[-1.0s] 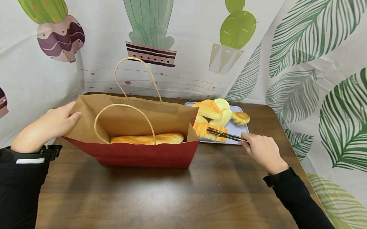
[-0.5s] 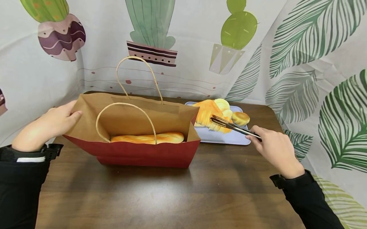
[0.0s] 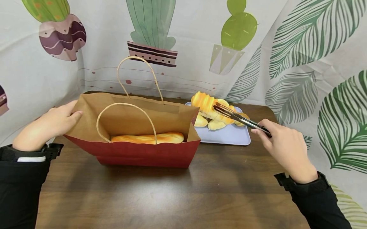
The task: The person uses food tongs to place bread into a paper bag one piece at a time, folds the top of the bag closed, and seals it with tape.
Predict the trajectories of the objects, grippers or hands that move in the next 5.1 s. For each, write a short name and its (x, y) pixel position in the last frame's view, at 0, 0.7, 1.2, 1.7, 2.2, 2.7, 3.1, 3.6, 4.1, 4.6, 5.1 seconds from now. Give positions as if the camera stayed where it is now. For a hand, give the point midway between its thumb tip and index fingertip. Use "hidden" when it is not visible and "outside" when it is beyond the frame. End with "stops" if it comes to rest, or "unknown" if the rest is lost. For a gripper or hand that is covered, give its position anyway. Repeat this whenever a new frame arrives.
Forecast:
metal food tongs: (241, 118) (232, 115) (189, 118) (162, 123) (145, 127) (138, 136) (141, 138) (142, 135) (145, 127) (159, 118) (186, 114)
ridged bread roll: (213, 107) (198, 101) (156, 111) (137, 123) (126, 132) (126, 140) (129, 143) (132, 142) stops
right hand: (253, 129) (249, 127) (214, 128) (185, 129) (162, 127) (152, 134) (151, 137) (153, 136) (159, 127) (172, 120) (199, 122)

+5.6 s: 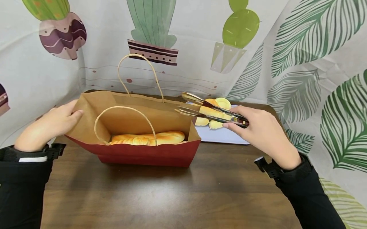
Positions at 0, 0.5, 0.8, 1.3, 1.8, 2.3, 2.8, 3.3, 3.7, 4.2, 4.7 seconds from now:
metal food tongs: (213, 111) (230, 109) (230, 111) (227, 117) (226, 118) (227, 118) (232, 115) (238, 113) (239, 113) (220, 123) (204, 122)
triangular bread: (209, 108) (209, 108) (209, 108) (209, 108) (209, 108) (209, 106) (209, 102) (208, 94) (203, 91) (176, 101) (159, 104)
right hand: (223, 120) (238, 119) (236, 121) (235, 125) (235, 126) (234, 127) (240, 125) (248, 125) (250, 128) (235, 136) (225, 137)

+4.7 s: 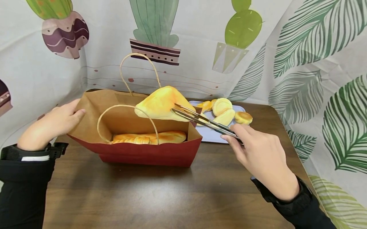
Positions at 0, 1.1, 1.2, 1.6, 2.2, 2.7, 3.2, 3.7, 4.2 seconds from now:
metal food tongs: (206, 122) (170, 120) (166, 120) (153, 119) (143, 128) (144, 123) (151, 121) (167, 115) (198, 110)
triangular bread: (164, 105) (132, 118) (130, 119) (125, 124) (124, 134) stops
right hand: (227, 138) (193, 128) (188, 127) (172, 122) (157, 127) (160, 125) (168, 124) (184, 121) (212, 120)

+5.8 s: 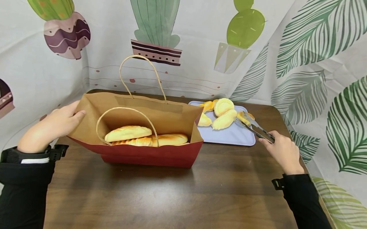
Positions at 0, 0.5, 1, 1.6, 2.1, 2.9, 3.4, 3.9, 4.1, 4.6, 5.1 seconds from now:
metal food tongs: (255, 127) (254, 128) (255, 124) (257, 120) (250, 116) (240, 114) (221, 118) (213, 121) (208, 123) (199, 121) (191, 122)
small round twisted bun: (245, 118) (245, 118) (246, 117) (241, 110) (227, 102) (205, 94) (183, 102) (174, 109) (172, 116) (170, 120) (174, 128)
right hand: (262, 138) (264, 137) (264, 136) (265, 132) (257, 128) (249, 127) (234, 130) (229, 134) (225, 136) (216, 129) (210, 125)

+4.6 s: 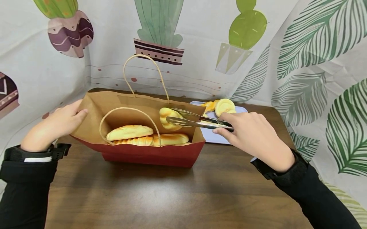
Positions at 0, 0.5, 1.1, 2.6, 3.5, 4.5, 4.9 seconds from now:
metal food tongs: (201, 121) (193, 122) (194, 123) (246, 110) (243, 127) (239, 126) (248, 120)
small round twisted bun: (173, 119) (176, 127) (176, 138) stops
right hand: (217, 129) (211, 125) (210, 126) (255, 121) (252, 135) (248, 133) (253, 133)

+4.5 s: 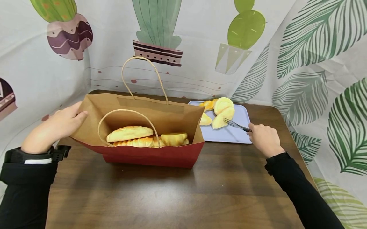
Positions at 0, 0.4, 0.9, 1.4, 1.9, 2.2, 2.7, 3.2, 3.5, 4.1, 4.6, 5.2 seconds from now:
metal food tongs: (239, 126) (247, 120) (251, 132) (244, 136) (249, 135) (252, 133) (254, 128) (250, 121) (237, 118) (201, 122) (183, 126) (184, 122)
pale oblong bread: (223, 118) (223, 118) (223, 118) (223, 118) (226, 116) (227, 111) (225, 103) (214, 96) (198, 100) (164, 119) (146, 128) hidden
right hand: (248, 133) (253, 133) (248, 137) (241, 141) (248, 140) (250, 138) (254, 137) (253, 134) (242, 131) (220, 135) (199, 135) (199, 134)

